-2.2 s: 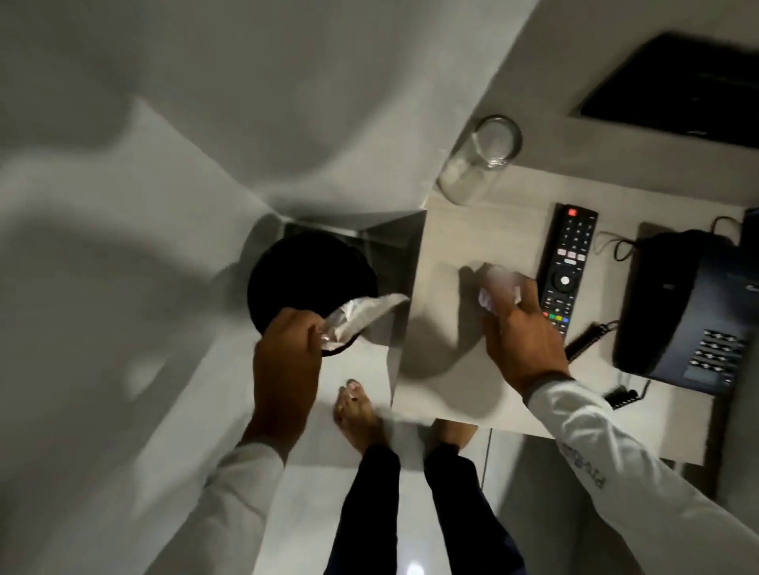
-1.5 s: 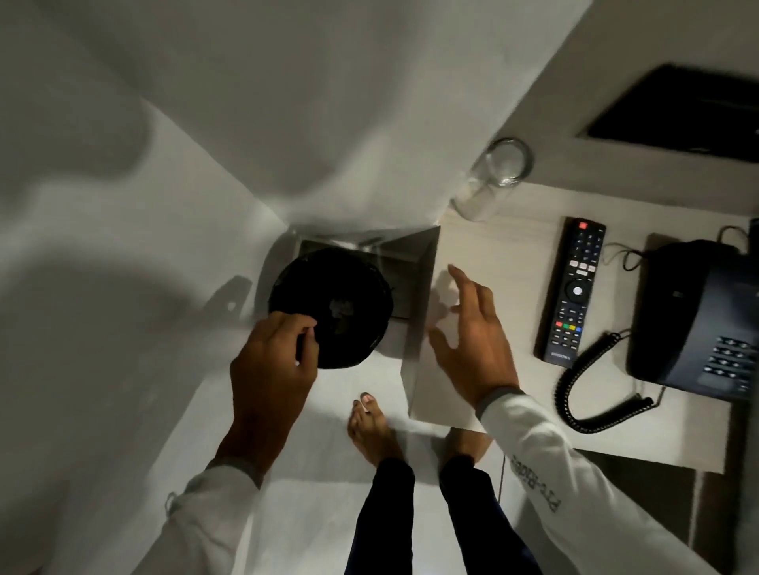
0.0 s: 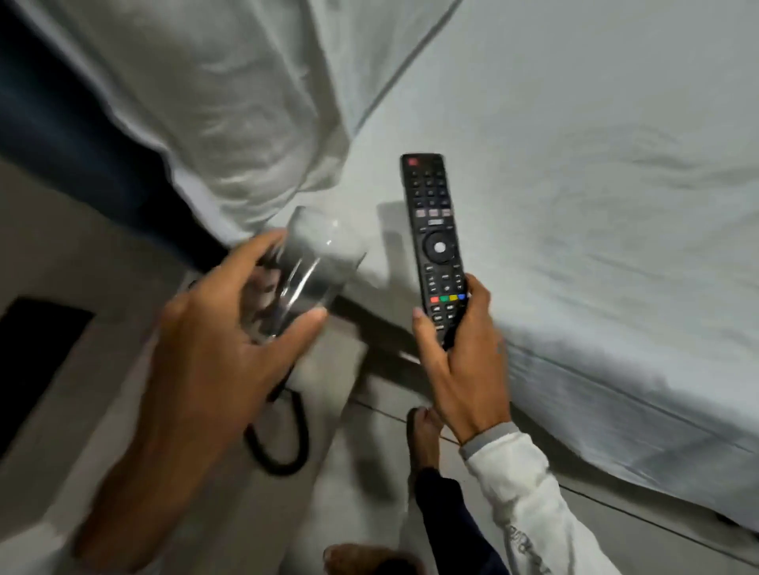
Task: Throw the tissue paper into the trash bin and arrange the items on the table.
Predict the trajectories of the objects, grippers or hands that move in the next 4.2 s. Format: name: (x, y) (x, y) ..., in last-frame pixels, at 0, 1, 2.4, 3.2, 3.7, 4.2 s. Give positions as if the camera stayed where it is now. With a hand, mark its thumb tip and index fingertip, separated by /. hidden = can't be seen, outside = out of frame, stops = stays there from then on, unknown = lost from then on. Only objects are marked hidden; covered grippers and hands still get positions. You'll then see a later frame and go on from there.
clear drinking glass: (302, 273) (560, 194) (560, 194) (560, 194) (572, 174) (570, 168)
black remote control: (435, 247) (636, 226) (636, 226) (636, 226) (647, 215) (658, 174)
black corded telephone: (247, 332) (247, 332) (324, 271) (456, 147) stops
left hand: (331, 317)/(285, 230) (432, 226)/(403, 180) (270, 299)/(259, 251) (435, 138)/(423, 123) (573, 215)/(600, 161) (502, 202)/(490, 155)
right hand: (417, 312)/(449, 277) (525, 222)/(591, 191) (369, 328)/(385, 301) (531, 183)/(543, 161) (605, 245)/(637, 209) (562, 195)/(580, 162)

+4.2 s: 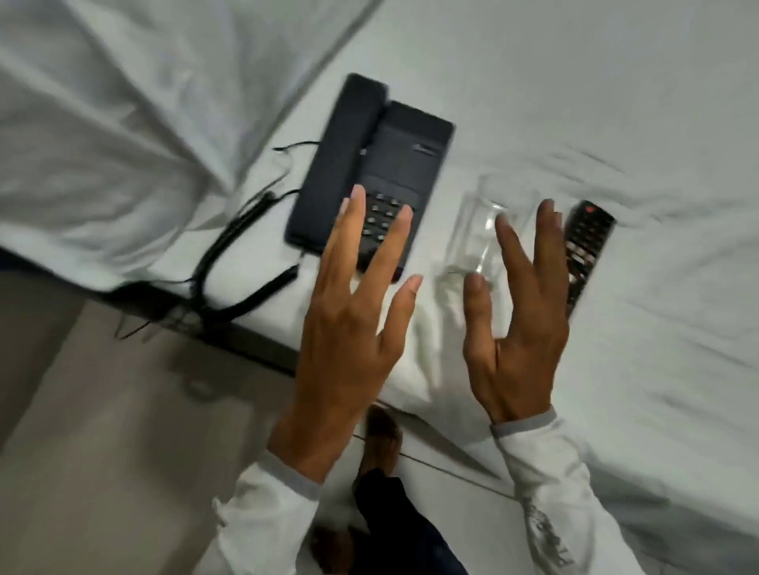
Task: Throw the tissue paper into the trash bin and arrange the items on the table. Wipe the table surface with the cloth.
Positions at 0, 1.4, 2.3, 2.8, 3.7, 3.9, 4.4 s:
green cleaning cloth: hidden outside (252, 407) (100, 521) (144, 514) (193, 380) outside
left hand: (408, 270)/(395, 212) outside outside outside outside outside outside
right hand: (476, 266)/(502, 222) outside (240, 467)/(233, 411) outside/(70, 535) (146, 564)/(118, 529) (158, 423)/(172, 372) outside

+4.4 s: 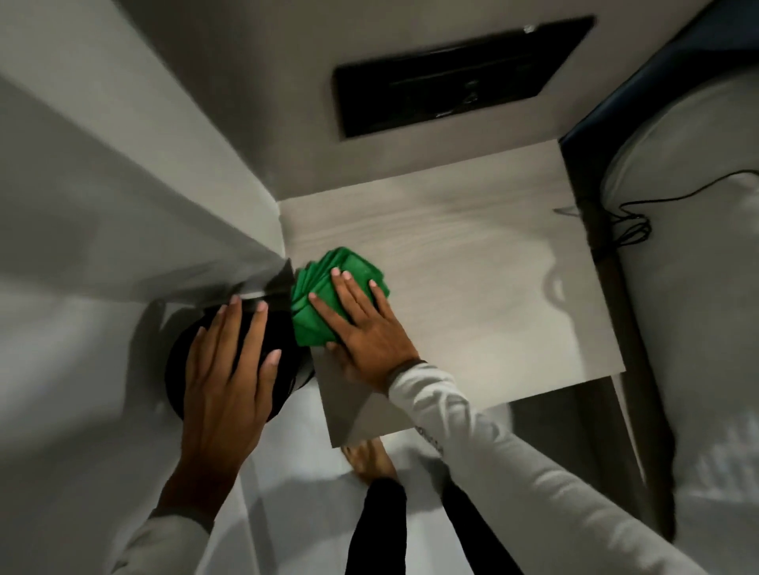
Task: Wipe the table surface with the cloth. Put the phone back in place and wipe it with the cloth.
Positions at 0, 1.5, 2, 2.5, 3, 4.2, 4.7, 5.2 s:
black corded telephone: hidden outside (554, 331) (563, 274) (553, 264) stops
green cleaning cloth: (336, 294) (342, 297) (342, 297) (342, 297) (342, 297) (433, 324) (650, 192) (571, 259)
left hand: (267, 348)/(249, 306) outside (565, 377)/(534, 337) (591, 302)/(543, 271) (570, 289)/(518, 260) (409, 330)/(397, 308) (525, 277)/(499, 208) (530, 298)/(500, 209)
right hand: (327, 338)/(317, 290) outside (640, 298)/(631, 301) (618, 253)/(623, 248) (601, 247)/(613, 235) (437, 311)/(421, 304) (627, 232)/(642, 171) (540, 301)/(548, 244)

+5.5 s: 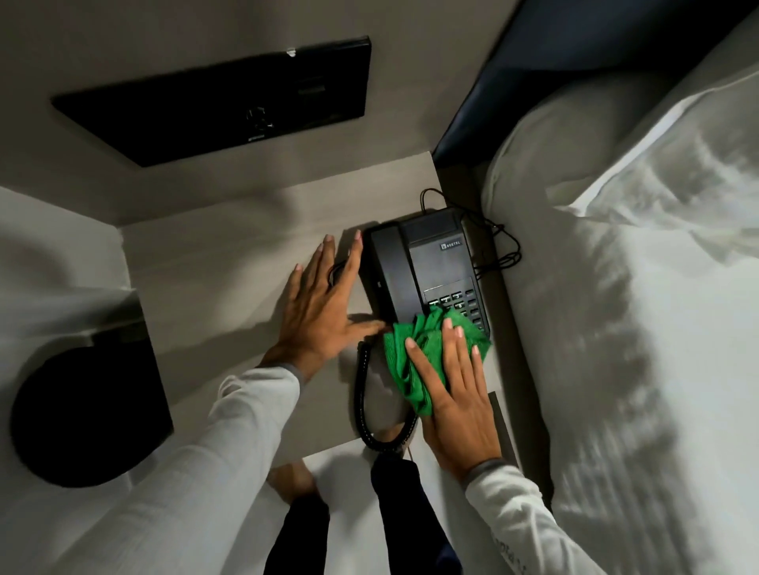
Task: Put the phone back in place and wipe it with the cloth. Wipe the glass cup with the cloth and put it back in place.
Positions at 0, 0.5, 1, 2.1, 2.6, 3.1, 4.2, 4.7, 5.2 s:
clear drinking glass: outside outside outside outside outside outside (257, 357) (288, 349) (271, 393)
green cleaning cloth: (432, 353) (475, 224) (468, 302) (151, 359) (213, 429) hidden (85, 360) (103, 354) outside
left hand: (391, 325)/(354, 234) (408, 283)/(389, 221) (406, 291)/(381, 225) (162, 348)/(137, 324) (538, 347)/(570, 235) outside (217, 352)/(191, 305) (197, 360)/(203, 309) (158, 381)/(155, 324)
right hand: (424, 396)/(415, 337) (466, 272)/(472, 203) (463, 353)/(441, 292) (218, 363)/(241, 298) (601, 353)/(744, 309) outside (262, 323)/(233, 305) (287, 323)/(267, 316) (290, 364)/(254, 361)

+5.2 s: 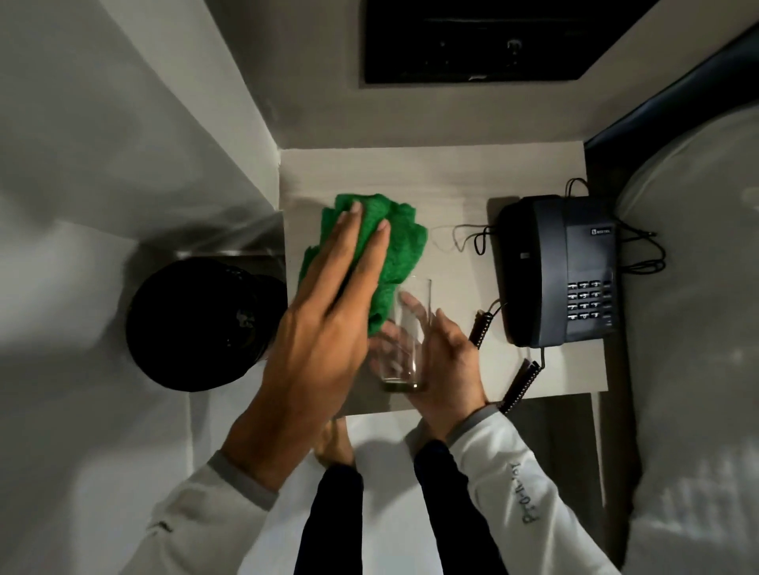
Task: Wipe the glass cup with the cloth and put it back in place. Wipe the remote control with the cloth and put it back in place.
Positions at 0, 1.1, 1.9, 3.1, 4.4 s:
clear drinking glass: (402, 336) (406, 264) (390, 349) (307, 155) hidden
green cleaning cloth: (368, 255) (380, 356) (349, 251) (214, 294) hidden
left hand: (350, 284)/(371, 226) (356, 395)/(391, 347) (348, 291)/(376, 249) (253, 342)/(260, 297) outside
right hand: (432, 310)/(397, 300) (434, 246)/(405, 241) (394, 289)/(366, 277) (324, 154)/(265, 166) outside

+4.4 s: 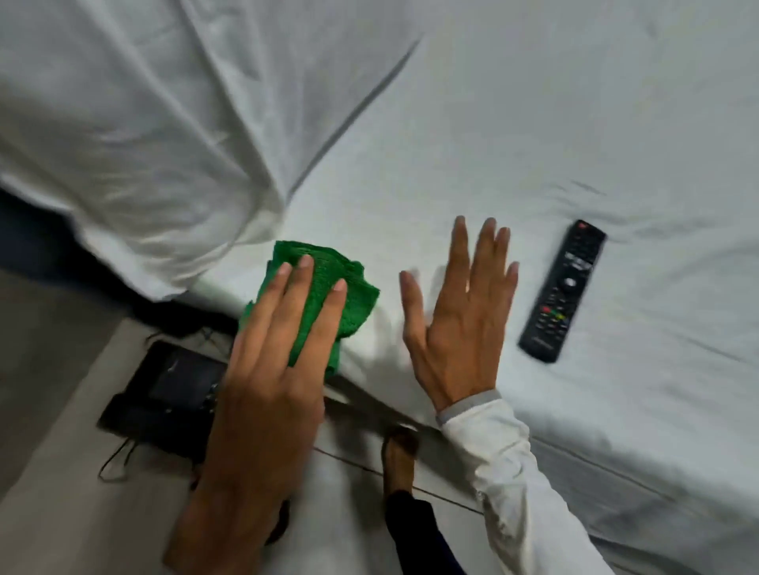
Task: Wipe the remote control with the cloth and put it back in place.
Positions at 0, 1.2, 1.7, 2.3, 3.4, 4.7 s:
black remote control: (563, 290) outside outside outside (59, 556) hidden
green cleaning cloth: (311, 302) (21, 540) outside outside outside hidden
left hand: (294, 330)/(324, 287) outside/(20, 526) outside outside outside unknown
right hand: (411, 271)/(468, 225) (51, 572)/(59, 544) outside outside outside/(140, 505) unknown

